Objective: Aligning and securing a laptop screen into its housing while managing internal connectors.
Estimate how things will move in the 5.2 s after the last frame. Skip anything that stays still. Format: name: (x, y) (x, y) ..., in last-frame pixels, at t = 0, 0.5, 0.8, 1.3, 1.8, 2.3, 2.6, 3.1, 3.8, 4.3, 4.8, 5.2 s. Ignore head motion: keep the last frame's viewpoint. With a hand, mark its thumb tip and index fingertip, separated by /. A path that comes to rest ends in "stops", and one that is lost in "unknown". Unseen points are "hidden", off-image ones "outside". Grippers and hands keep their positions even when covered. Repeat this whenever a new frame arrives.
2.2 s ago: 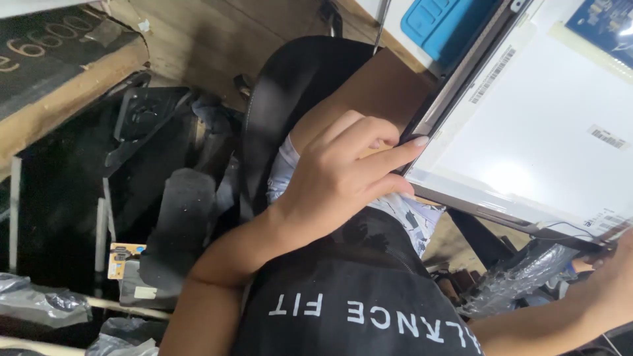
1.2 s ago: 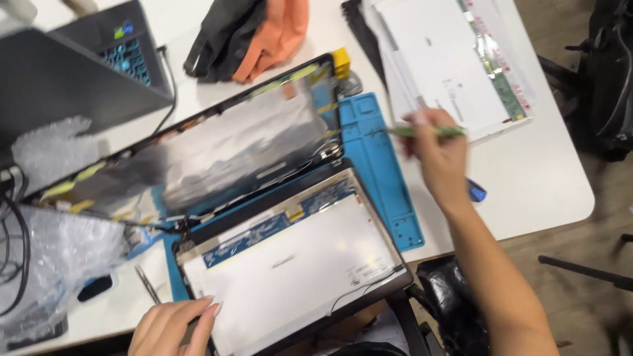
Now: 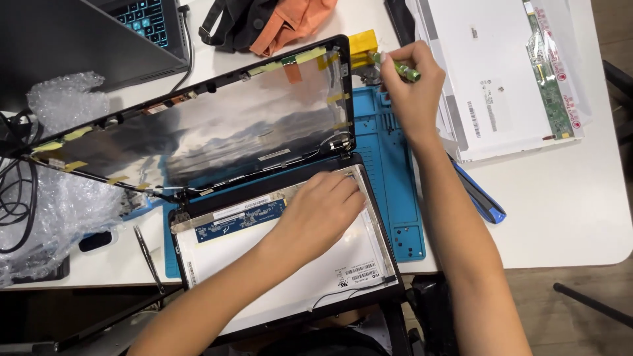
green precision screwdriver: (398, 67) (397, 47) (394, 43) (401, 46) (397, 52) (401, 54) (400, 57) (391, 62) (394, 62) (383, 59) (390, 61) (394, 58)
left hand: (342, 199)/(351, 205) (371, 239)/(365, 238) (362, 202)/(357, 207) (367, 153)/(384, 152) (359, 169)/(376, 168) (375, 142)/(391, 142) (408, 196)/(402, 212) (390, 231)/(383, 234) (380, 215)/(374, 216) (373, 178)/(370, 179) (359, 168)/(377, 165) (371, 148)/(389, 146)
right hand: (386, 55)/(388, 65) (383, 44)/(387, 47) (384, 45)/(386, 44) (383, 47)/(394, 49) (381, 53)/(387, 51) (385, 58)/(388, 48) (387, 56)/(387, 53) (378, 62)/(379, 58) (381, 56)/(391, 60) (389, 50)/(402, 84) (387, 64)/(394, 60) (390, 59)/(400, 58)

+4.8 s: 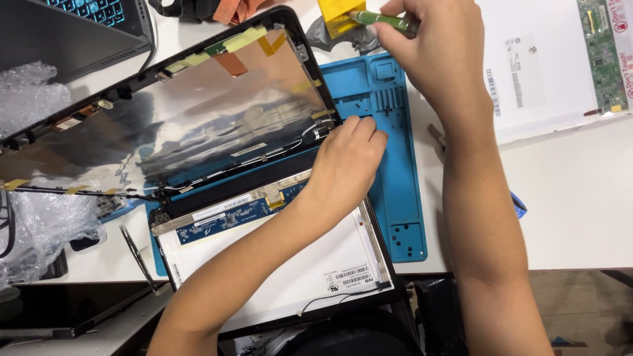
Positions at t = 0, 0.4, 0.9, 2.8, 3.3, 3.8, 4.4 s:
green precision screwdriver: (382, 21) (387, 16) (374, 19) (389, 10) (435, 17) (405, 44) (418, 29)
left hand: (350, 155)/(371, 152) (366, 130)/(386, 128) (369, 129)/(385, 127) unknown
right hand: (378, 25)/(388, 19) (382, 17)/(395, 15) (383, 10)/(418, 43) (370, 14)/(367, 0) outside/(416, 19) (373, 31)/(383, 29) (385, 9)/outside

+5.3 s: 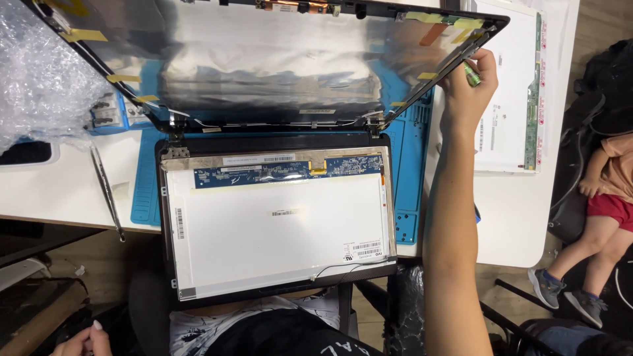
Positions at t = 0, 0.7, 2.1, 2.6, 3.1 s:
green precision screwdriver: (471, 72) (487, 121) (455, 157) stops
right hand: (450, 61)/(459, 68) (483, 111)/(484, 116) (453, 151)/(452, 154) (449, 151)/(448, 154) (448, 152)/(446, 156)

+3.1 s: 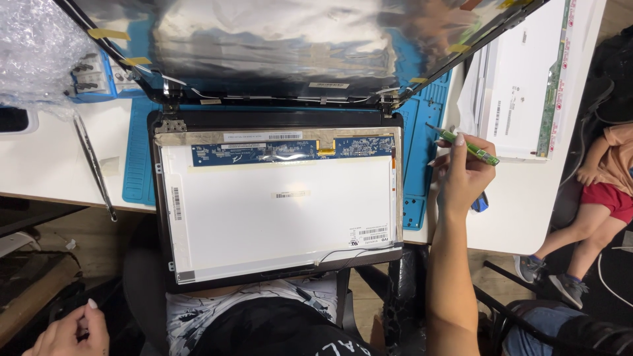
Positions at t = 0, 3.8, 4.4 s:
green precision screwdriver: (467, 146) (479, 45) (472, 50)
left hand: (85, 303)/(87, 310) (430, 272)/(419, 247) outside
right hand: (462, 136)/(459, 141) (475, 29)/(473, 32) (476, 29)/(470, 33)

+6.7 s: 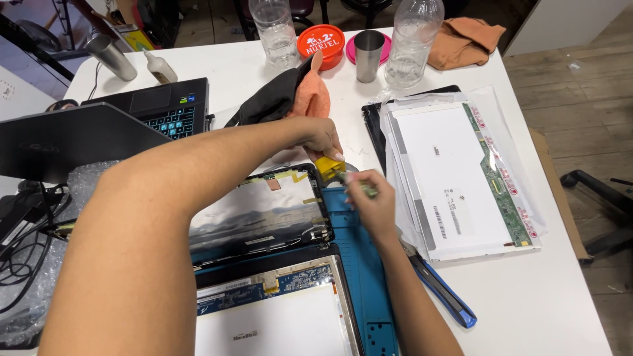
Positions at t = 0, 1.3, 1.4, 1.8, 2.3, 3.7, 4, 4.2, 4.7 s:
left hand: (340, 160)/(341, 155) (341, 162)/(341, 158) (341, 163)/(340, 158) (341, 162)/(340, 158) (341, 162)/(339, 158) (305, 127)/(324, 127) (229, 214)/(263, 201) (106, 337)/(134, 310) unknown

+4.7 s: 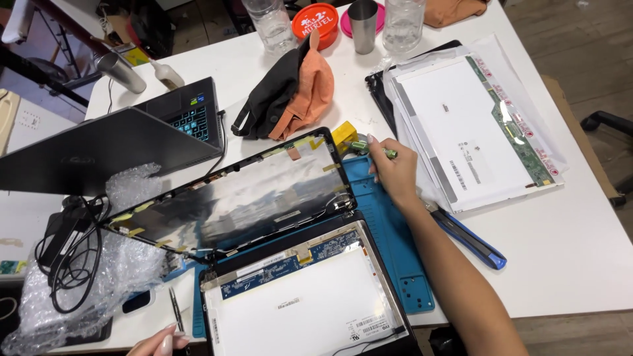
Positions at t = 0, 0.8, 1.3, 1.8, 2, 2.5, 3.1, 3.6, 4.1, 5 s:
green precision screwdriver: (373, 149) (373, 150) (374, 150) (373, 146) (374, 148) (372, 149) (377, 149) (369, 145) (405, 179) (413, 220)
right hand: (372, 139)/(368, 158) (365, 151)/(360, 148) (367, 152)/(362, 149) (368, 145)/(366, 144) (369, 143)/(374, 150) (366, 147)/(367, 146) (369, 144)/(371, 152) (365, 150)/(368, 146) (400, 175)/(400, 180) (411, 222)/(413, 214)

